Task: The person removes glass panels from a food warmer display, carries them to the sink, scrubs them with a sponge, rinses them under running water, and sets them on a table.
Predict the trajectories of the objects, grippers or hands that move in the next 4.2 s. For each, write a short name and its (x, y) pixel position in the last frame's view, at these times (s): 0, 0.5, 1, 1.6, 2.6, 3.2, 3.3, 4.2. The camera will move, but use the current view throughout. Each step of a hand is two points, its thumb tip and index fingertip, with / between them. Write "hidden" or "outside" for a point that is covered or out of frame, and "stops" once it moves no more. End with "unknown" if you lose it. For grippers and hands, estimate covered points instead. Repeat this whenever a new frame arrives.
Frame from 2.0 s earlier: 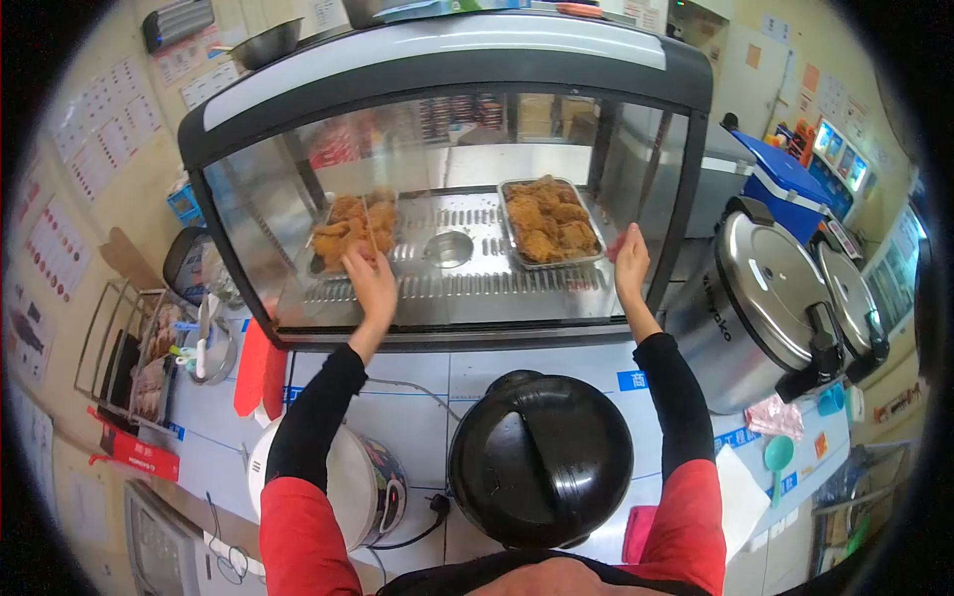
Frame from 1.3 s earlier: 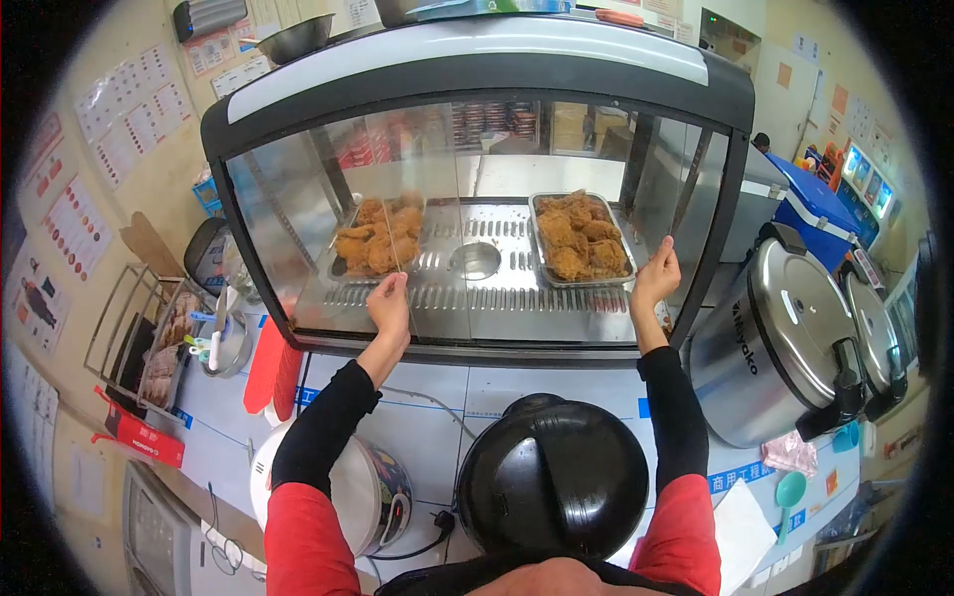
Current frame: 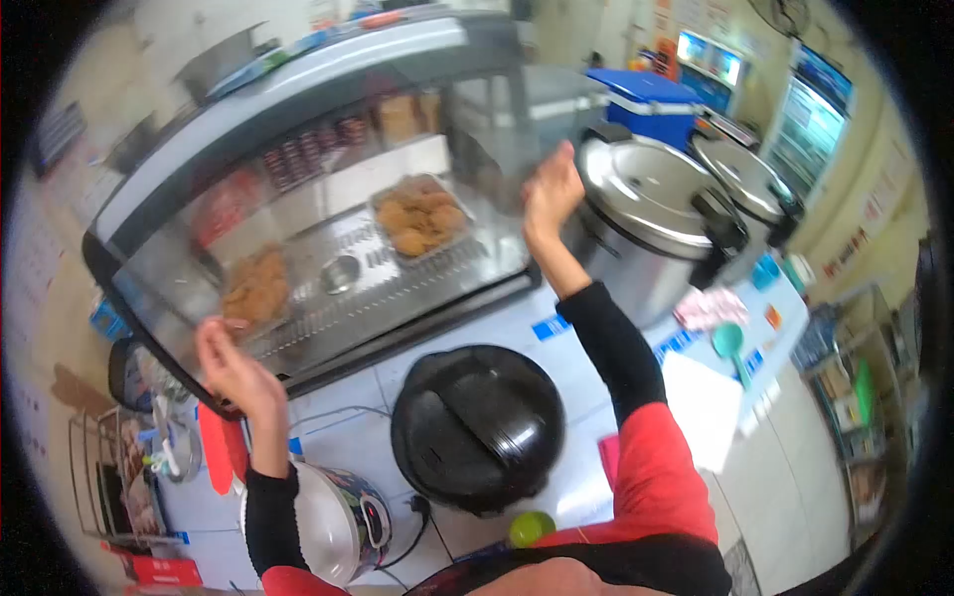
clear glass panel: (365, 231) (740, 471) (727, 462) (657, 432) hidden hidden hidden hidden
clear glass panel: (238, 265) (238, 265) (238, 265) (238, 265) (238, 265) (236, 299) (241, 297) (279, 277)
left hand: (213, 325)/(224, 321) (453, 574)/(466, 538) (654, 491)/(657, 491) (590, 469)/(593, 470) (200, 443)/(210, 428) (179, 361)/(172, 354) (180, 355)/(168, 347) (191, 333)/(203, 337)
right hand: (569, 148)/(546, 175) (899, 282)/(879, 293) (804, 402)/(793, 419) (726, 380)/(723, 395) (482, 314)/(477, 315) (285, 235)/(288, 245) (294, 231)/(296, 241) (352, 219)/(357, 230)

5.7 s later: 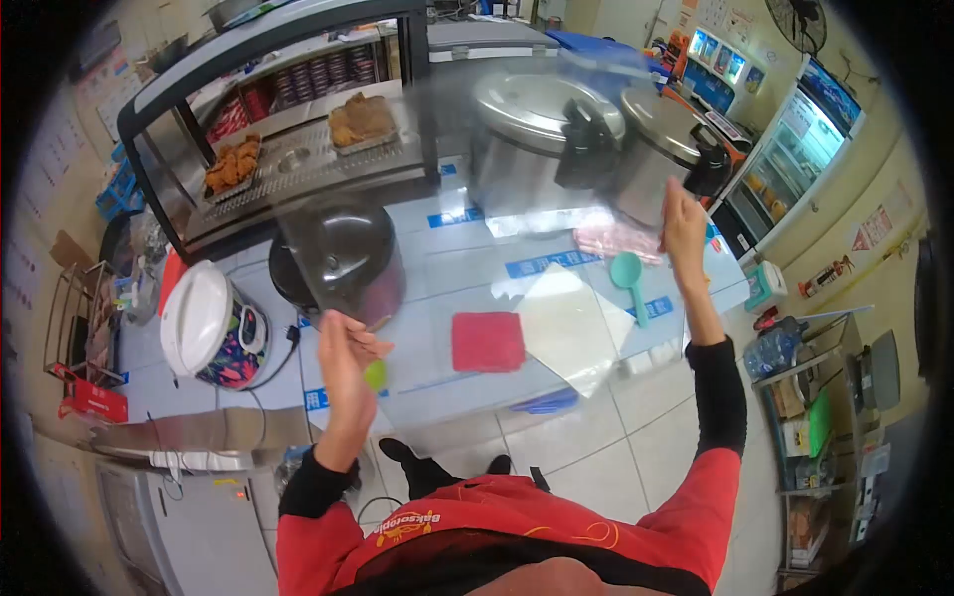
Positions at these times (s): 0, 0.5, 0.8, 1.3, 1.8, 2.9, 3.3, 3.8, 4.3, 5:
clear glass panel: (529, 335) (529, 335) (529, 335) (522, 311) (540, 312) (512, 582) outside hidden hidden hidden
clear glass panel: (499, 253) (534, 336) (529, 325) (530, 306) (553, 302) outside outside hidden hidden hidden
left hand: (328, 315)/(353, 327) (440, 338)/(446, 343) (438, 324)/(441, 334) (442, 323)/(444, 329) (471, 312)/(472, 319) outside outside unknown
right hand: (671, 182)/(667, 217) (602, 287)/(608, 304) (591, 287)/(597, 297) (582, 284)/(594, 284) (591, 276)/(597, 292) (486, 471)/(490, 456) outside unknown

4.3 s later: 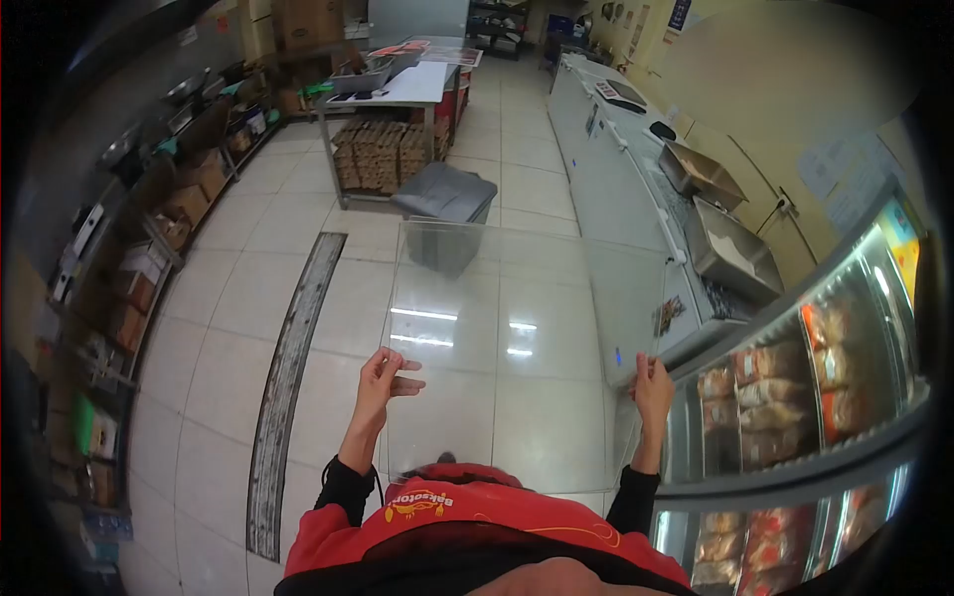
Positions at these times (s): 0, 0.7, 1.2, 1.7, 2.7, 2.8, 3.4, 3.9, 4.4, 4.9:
clear glass panel: (520, 358) (575, 132) (571, 87) (555, 61) (542, 36) (540, 33) (540, 27) (539, 24) (547, 26) (554, 30)
clear glass panel: (520, 361) (576, 131) (572, 85) (556, 60) (542, 36) (541, 33) (540, 27) (539, 23) (547, 26) (554, 30)
left hand: (397, 356)/(403, 366) (522, 124)/(523, 129) (536, 77)/(536, 81) (530, 56)/(530, 59) (524, 34)/(525, 36) (523, 30)/(524, 32) (526, 25)/(525, 26) (527, 21)/(527, 22) (536, 22)/(535, 22) (548, 25)/(548, 25)
right hand: (643, 354)/(641, 370) (628, 135)/(630, 145) (610, 94)/(611, 101) (583, 62)/(585, 68) (561, 37)/(562, 40) (559, 35)/(560, 38) (556, 29)/(557, 32) (554, 26)/(555, 28) (560, 29)/(561, 32) (564, 35)/(564, 37)

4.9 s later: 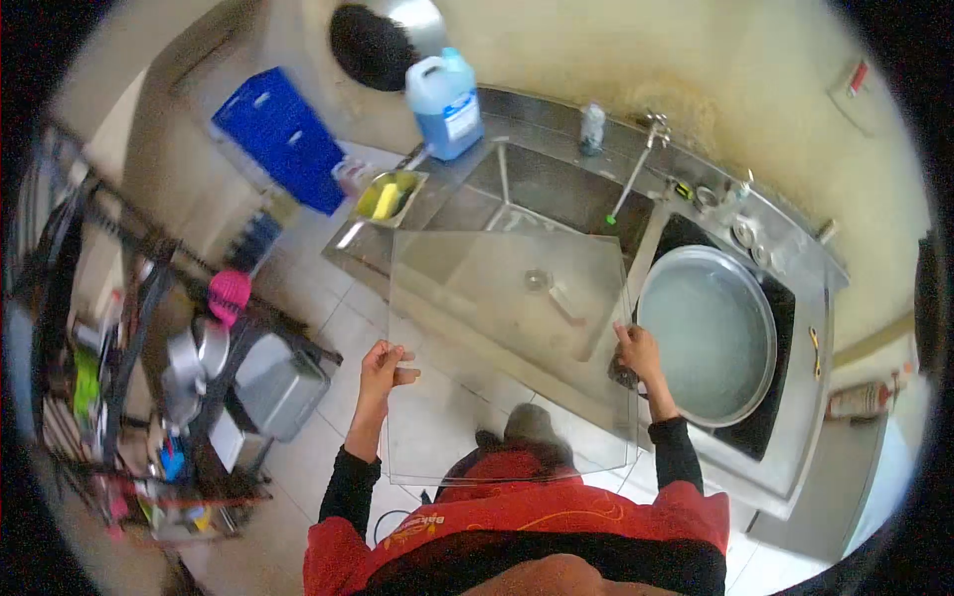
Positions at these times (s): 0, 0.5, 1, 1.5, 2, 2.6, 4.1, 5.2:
clear glass panel: (510, 355) (511, 276) (510, 256) (527, 266) (534, 259) (531, 273) (523, 208) (520, 216)
clear glass panel: (510, 358) (510, 278) (509, 257) (526, 268) (533, 261) (530, 275) (525, 208) (523, 219)
white scrub brush with red bristles: (566, 305) (566, 305) (566, 305) (566, 305) (566, 305) (566, 305) (566, 305) (445, 265)
left hand: (399, 348)/(399, 354) (435, 235)/(428, 237) (453, 215)/(447, 220) (481, 220)/(475, 222) (489, 224)/(485, 229) (495, 220)/(491, 223) (525, 219)/(521, 213) (531, 225)/(530, 217)
right hand: (616, 330)/(624, 337) (601, 292)/(609, 311) (587, 294)/(591, 286) (591, 301)/(599, 297) (600, 279)/(605, 286) (588, 320)/(596, 320) (473, 262)/(466, 262) (433, 276)/(440, 273)

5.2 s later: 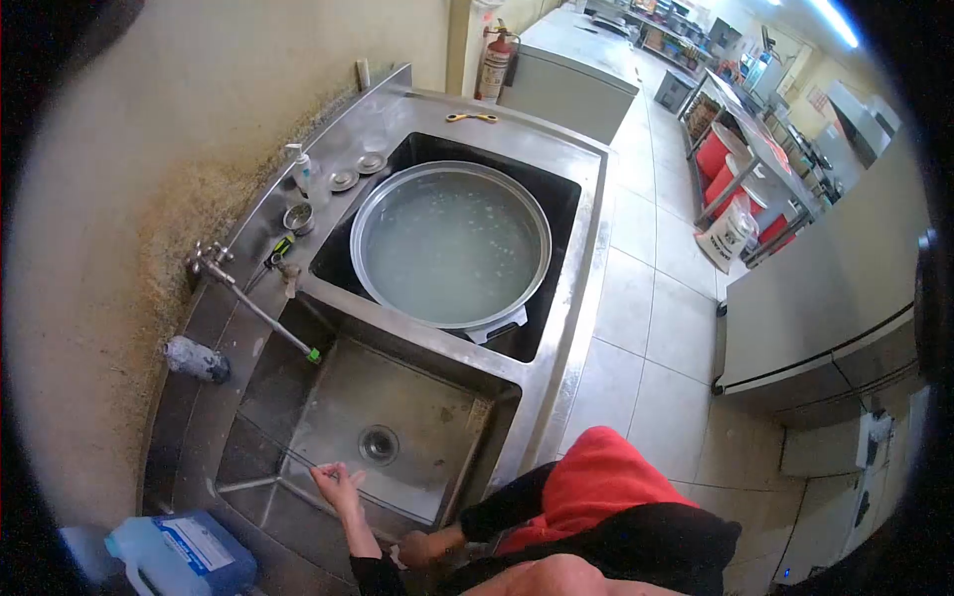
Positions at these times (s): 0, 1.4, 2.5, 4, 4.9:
clear glass panel: (331, 480) (398, 450) (349, 484) (364, 455) (361, 457)
clear glass panel: (334, 475) (398, 450) (349, 484) (364, 455) (361, 457)
white scrub brush with red bristles: (398, 556) (471, 260) (307, 250) stops
yellow sponge: outside outside outside (350, 408) (325, 485)
left hand: (340, 465)/(330, 467) (373, 510)/(363, 505) (353, 508)/(359, 509) (347, 518)/(361, 507) (340, 527)/(365, 506)
right hand: (425, 568)/(415, 560) (455, 271)/(450, 274) (250, 514)/(229, 510) (371, 426)/(363, 416) (335, 482)/(330, 476)

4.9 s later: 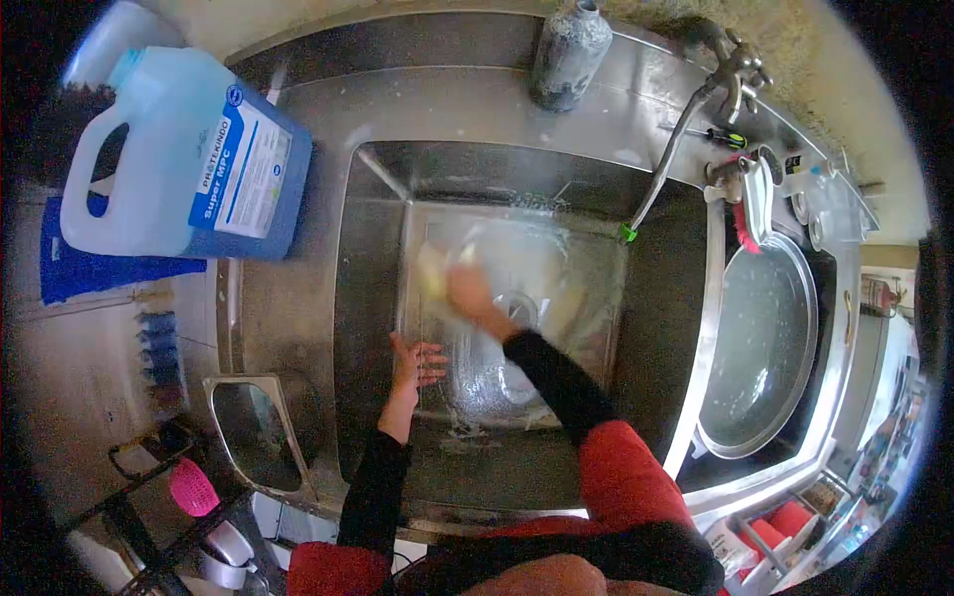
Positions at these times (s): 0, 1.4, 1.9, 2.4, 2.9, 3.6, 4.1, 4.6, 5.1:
clear glass panel: (507, 328) (509, 327) (511, 328) (515, 330) (517, 329) (514, 329) (526, 344) (502, 357) (502, 357)
clear glass panel: (507, 328) (510, 327) (512, 329) (517, 330) (520, 329) (516, 331) (529, 349) (598, 400) (633, 405)
yellow sponge: (435, 274) (438, 414) (533, 410) (448, 338) (429, 262) (598, 361) (465, 428) (540, 441) (587, 474)
left hand: (398, 334)/(440, 349) (393, 326)/(435, 345) (413, 331)/(434, 341) (403, 332)/(428, 341) (410, 333)/(433, 354) (423, 336)/(435, 350) (441, 348)/(449, 362) (532, 348)/(546, 321) (607, 328)/(621, 320)
right hand: (448, 291)/(452, 280) (452, 363)/(454, 357) (484, 395)/(484, 388) (477, 338)/(476, 331) (448, 275)/(453, 269) (546, 365)/(554, 348) (431, 439)/(478, 421) (521, 488)/(561, 443) (579, 518)/(613, 476)

